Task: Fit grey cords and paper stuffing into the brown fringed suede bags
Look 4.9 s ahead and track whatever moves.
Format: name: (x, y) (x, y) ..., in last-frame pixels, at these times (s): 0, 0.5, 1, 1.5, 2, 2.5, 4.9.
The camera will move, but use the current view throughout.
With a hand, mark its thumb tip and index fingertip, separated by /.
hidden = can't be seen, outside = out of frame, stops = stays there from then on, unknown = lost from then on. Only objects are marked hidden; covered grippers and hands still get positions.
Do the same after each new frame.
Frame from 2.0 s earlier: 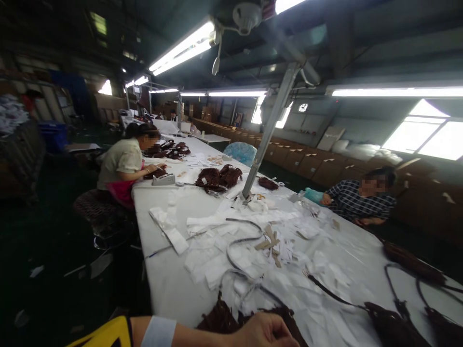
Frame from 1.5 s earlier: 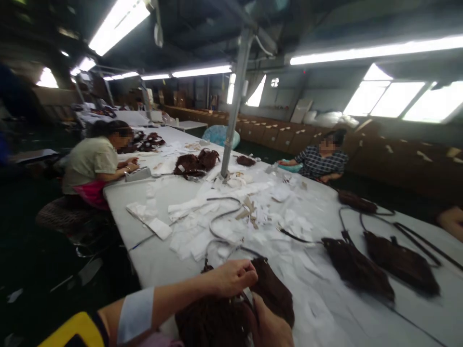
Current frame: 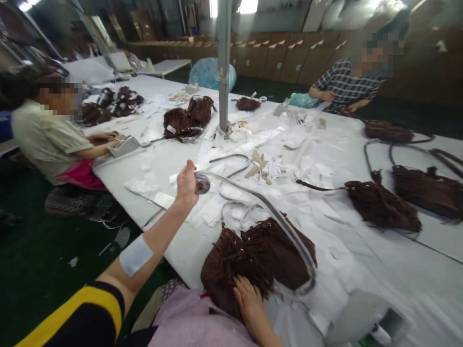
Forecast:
coiled grey cord: (202, 183) (226, 219) (227, 212) (242, 215) (244, 218) (238, 225) (249, 236)
left hand: (187, 154)/(192, 168) (226, 198)/(226, 208) (210, 184)/(215, 194) (249, 198)/(249, 201) (256, 222)/(252, 215) (253, 227)/(251, 214) (255, 206)/(258, 210)
right hand: (234, 285)/(231, 279) (233, 220)/(232, 213) (228, 217)/(232, 213) (236, 221)/(241, 223) (235, 230)/(245, 228) (242, 233)/(247, 236) (242, 234)/(250, 233)

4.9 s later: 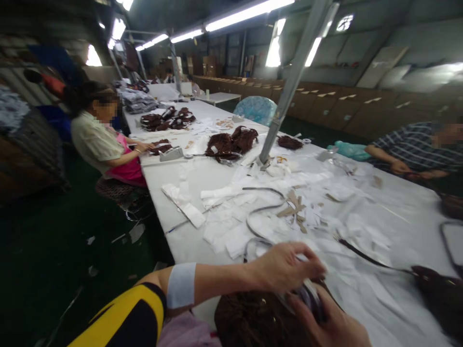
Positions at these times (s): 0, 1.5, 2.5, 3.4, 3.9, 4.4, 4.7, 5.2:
brown fringed suede bag: (255, 320) (255, 320) (255, 320) (255, 320) (255, 320) (249, 317) (251, 328) (256, 337)
coiled grey cord: (307, 297) (295, 256) (294, 276) (287, 284) (278, 274) (254, 266) (256, 274) (271, 287)
left hand: (327, 269)/(320, 270) (289, 223)/(291, 234) (305, 252)/(297, 260) (290, 254)/(286, 260) (303, 271)/(298, 273) (265, 252)/(259, 256) (270, 266)/(262, 267) (278, 263)/(270, 262)
right hand: (297, 290)/(301, 292) (295, 263)/(290, 264) (284, 276)/(288, 278) (287, 286)/(286, 289) (289, 299)/(288, 301) outside/(271, 333) outside (271, 291)/(268, 287)

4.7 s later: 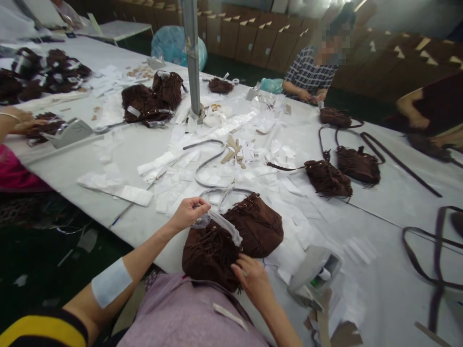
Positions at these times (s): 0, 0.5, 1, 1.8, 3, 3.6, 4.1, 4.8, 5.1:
coiled grey cord: (202, 219) (216, 222) (220, 234) (220, 234) (216, 234) (217, 249) (211, 256) (213, 245) (214, 242)
tan and white paper strip: hidden hidden hidden hidden hidden hidden hidden (264, 284) (263, 274)
left hand: (211, 206)/(207, 210) (214, 201)/(210, 204) (229, 219)/(228, 216) (233, 224)/(233, 222) (225, 216)/(224, 214) (219, 237)/(214, 241) (218, 239)/(213, 252) (209, 233)/(206, 242) (209, 230)/(206, 241)
right hand: (234, 262)/(231, 257) (217, 224)/(217, 222) (218, 233)/(222, 231) (238, 225)/(230, 223) (221, 232)/(221, 232) (220, 244)/(222, 245) (218, 248)/(218, 248) (265, 289)/(263, 289) (264, 283)/(262, 280)

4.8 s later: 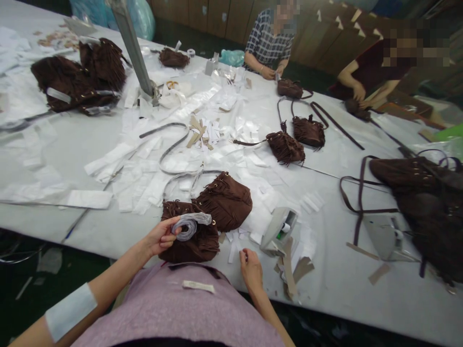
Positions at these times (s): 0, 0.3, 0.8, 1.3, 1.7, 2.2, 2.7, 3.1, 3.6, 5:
coiled grey cord: (186, 227) (186, 224) (191, 221) (193, 225) (192, 223) (195, 226) (196, 225) (195, 224) (194, 230) hidden
tan and white paper strip: (241, 248) (240, 240) (215, 233) (187, 222) (186, 218) (186, 222) (187, 218) (184, 218) (191, 223) hidden
left hand: (180, 218)/(178, 227) (179, 215)/(177, 226) (183, 212)/(184, 219) (190, 223)/(189, 226) (191, 223)/(183, 207) (191, 225)/(189, 230) (192, 223)/(191, 226) (190, 221)/(189, 226) (197, 230)/(192, 234) unknown
right hand: (242, 252)/(241, 252) (241, 248)/(239, 246) (220, 236)/(218, 238) (191, 228)/(190, 232) (191, 228)/(193, 229) (189, 230)/(190, 233) (193, 228)/(195, 232) (191, 234)/(198, 228) (201, 225)/(197, 226) unknown

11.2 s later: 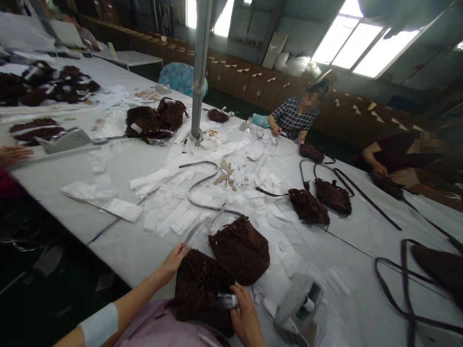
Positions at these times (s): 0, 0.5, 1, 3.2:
brown fringed suede bag: (203, 289) (206, 307) (216, 280) (216, 269)
coiled grey cord: (228, 301) (238, 318) hidden hidden
tan and white paper strip: (234, 301) (245, 326) hidden hidden
left hand: (189, 245)/(187, 241) (208, 274)/(217, 265) (198, 258)/(206, 260) (232, 240)/(228, 248)
right hand: (239, 310)/(231, 285) (229, 259)/(222, 245) (245, 264)/(234, 255) (234, 240)/(235, 237)

